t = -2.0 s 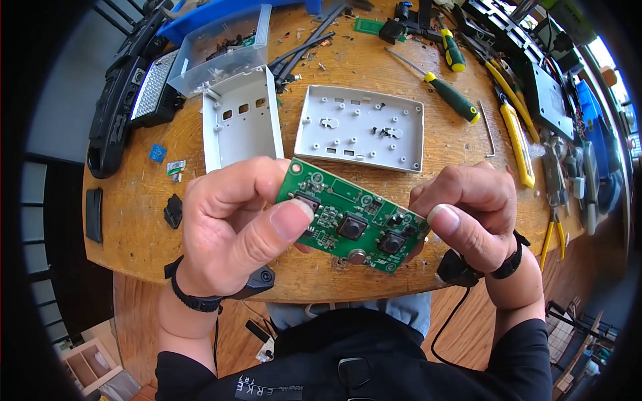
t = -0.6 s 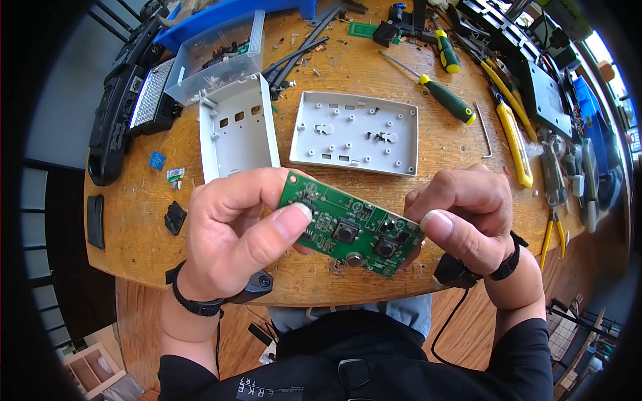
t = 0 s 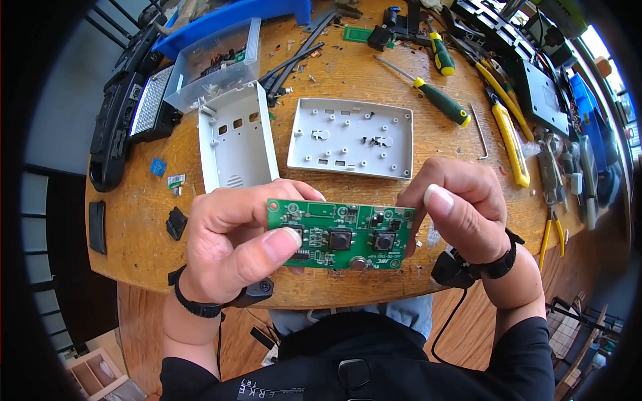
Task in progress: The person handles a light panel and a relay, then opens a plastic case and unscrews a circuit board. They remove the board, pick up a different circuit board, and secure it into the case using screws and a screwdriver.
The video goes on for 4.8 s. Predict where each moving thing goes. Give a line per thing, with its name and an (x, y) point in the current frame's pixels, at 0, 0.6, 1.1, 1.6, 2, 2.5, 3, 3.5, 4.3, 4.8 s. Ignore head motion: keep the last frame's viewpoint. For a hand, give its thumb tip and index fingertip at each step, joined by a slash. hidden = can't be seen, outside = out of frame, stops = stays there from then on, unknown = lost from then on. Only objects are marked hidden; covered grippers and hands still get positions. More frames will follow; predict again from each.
green circuit board with three buttons: (340, 235) (331, 216) (355, 219) (358, 219) (360, 223) (374, 234) (374, 233) (371, 234) (358, 235) (365, 238)
left hand: (294, 242)/(306, 245) (265, 223)/(289, 216) (322, 240)/(312, 251) (325, 241)/(315, 244) (330, 246)/(318, 243) (345, 263)/(312, 255) (345, 261)/(325, 250) (344, 261)/(315, 251) (327, 251)/(311, 257) (331, 256)/(320, 252)
right hand: (430, 191)/(405, 220) (428, 214)/(402, 237) (392, 221)/(394, 232) (393, 223)/(402, 233) (387, 231)/(395, 231) (378, 252)/(394, 241) (378, 252)/(397, 241) (377, 253)/(393, 241) (395, 245)/(380, 238) (392, 247)/(385, 241)

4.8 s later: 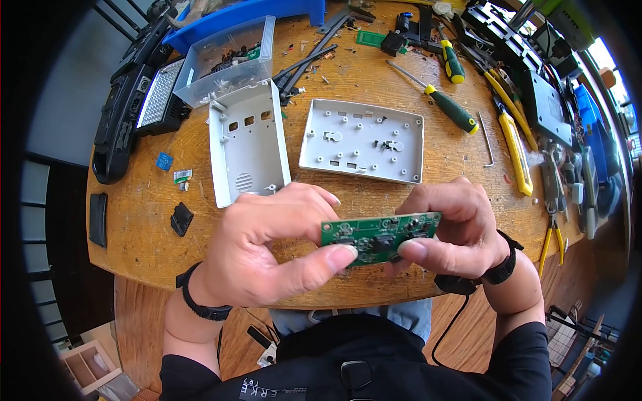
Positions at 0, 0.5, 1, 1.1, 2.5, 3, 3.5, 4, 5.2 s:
green circuit board with three buttons: (380, 240) (386, 241) (365, 226) (365, 225) (356, 176) (400, 224) (417, 181) (428, 187) (421, 110)
white plastic case half with three square holes: (250, 141) (250, 141) (250, 141) (250, 141) (250, 141) (250, 141) (250, 141) (239, 155) (334, 201)
left hand: (347, 256)/(336, 252) (358, 269)/(348, 253) (336, 251)/(319, 256) (336, 250)/(318, 256) (307, 206)/(321, 211) (348, 248)/(348, 254) (210, 136)/(194, 146) (212, 137)/(204, 132) (303, 178)/(314, 112)
right hand: (406, 249)/(398, 243) (395, 256)/(403, 244) (411, 234)/(403, 236) (412, 232)/(405, 237) (423, 205)/(390, 158) (400, 280)/(376, 184) (424, 215)/(386, 138) (435, 219)/(393, 137) (425, 147)/(457, 57)

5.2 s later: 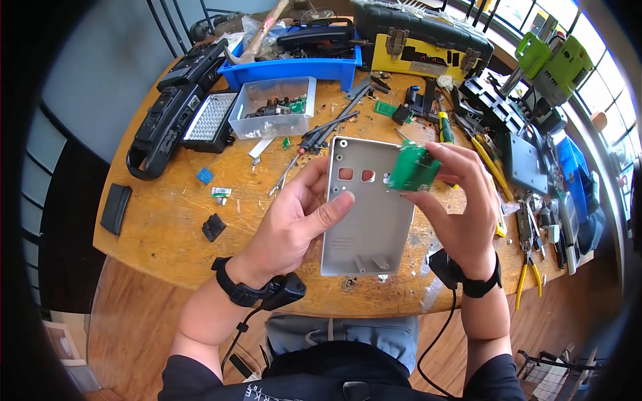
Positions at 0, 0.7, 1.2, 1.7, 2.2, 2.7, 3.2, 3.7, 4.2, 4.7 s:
green circuit board with three buttons: (413, 167) (371, 184) (365, 188) (353, 185) (169, 216) (134, 223) (127, 220) (136, 221) (131, 227) (138, 228)
white plastic case half with three square holes: (368, 207) (368, 206) (361, 207) (346, 207) (137, 223) (115, 204) (110, 190) (116, 197) (113, 194) (119, 198)
left hand: (352, 195)/(354, 163) (358, 205)/(348, 154) (351, 203)/(341, 155) (328, 195)/(324, 150) (166, 175)/(193, 150) (153, 172)/(161, 163) (134, 169)/(147, 148) (151, 172)/(162, 155) (144, 177)/(153, 160) (149, 181)/(165, 159)
right hand: (414, 190)/(434, 139) (385, 208)/(392, 170) (376, 211)/(385, 172) (370, 252)/(400, 171) (422, 158)/(421, 142) (449, 140)/(433, 139) (447, 141)/(430, 146) (449, 141)/(429, 147) (448, 143)/(427, 146) (448, 144)/(428, 151)

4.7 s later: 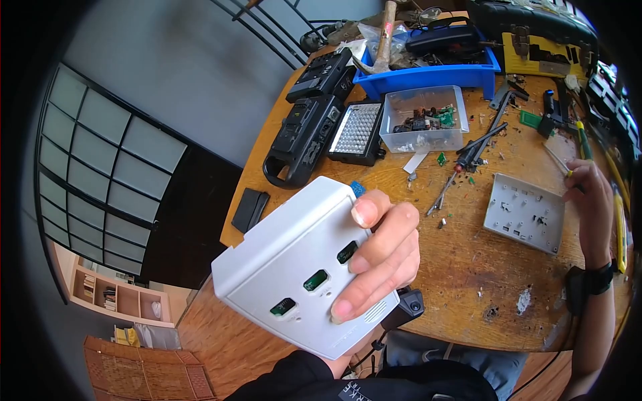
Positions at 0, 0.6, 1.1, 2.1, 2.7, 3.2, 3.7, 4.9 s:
green circuit board with three buttons: (315, 280) (324, 279) (523, 226) (529, 236) (530, 235) (511, 218) (520, 223) (572, 187)
white plastic case half with three square holes: (308, 268) (312, 268) (515, 252) (529, 247) (527, 247) (511, 241) (509, 248) (457, 212)
left hand: (322, 221)/(358, 211) (327, 221)/(373, 210) (503, 229)/(503, 191) (514, 251)/(509, 201) (515, 248)/(507, 203) (500, 225)/(490, 192) (518, 238)/(501, 200) (448, 177)/(442, 152)
right hand: (592, 167)/(575, 174) (590, 168)/(573, 176) (594, 172)/(571, 177) (542, 250)/(544, 216) (543, 249)/(542, 216) (526, 250)/(542, 202) (521, 247)/(527, 207) (588, 206)/(551, 178)

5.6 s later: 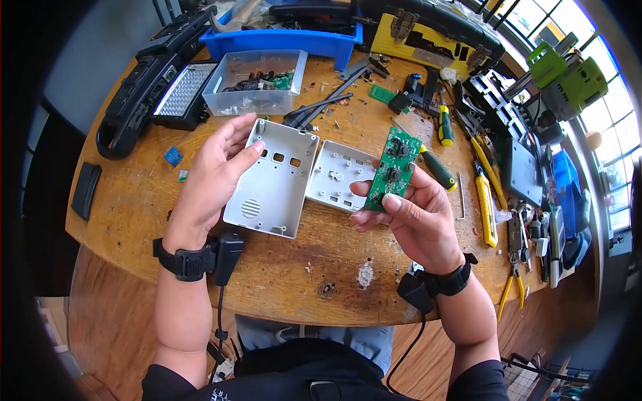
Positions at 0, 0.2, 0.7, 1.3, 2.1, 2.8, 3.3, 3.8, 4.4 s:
green circuit board with three buttons: (392, 171) (389, 175) (377, 200) (378, 219) (360, 223) (359, 238) (365, 242) stops
left hand: (264, 142)/(259, 119) (266, 144)/(259, 120) (325, 236)/(321, 223) (337, 246)/(327, 243) (331, 238)/(314, 243) (332, 251)/(314, 249) (333, 262)/(317, 255) (335, 256)/(312, 251) (336, 256)/(312, 249)
right hand: (392, 199)/(374, 158) (384, 200)/(368, 164) (366, 232)/(352, 187) (358, 241)/(355, 226) (394, 215)/(364, 226) (367, 246)/(357, 243) (366, 251)/(367, 256) (366, 246)/(366, 252) (365, 245)/(367, 254)

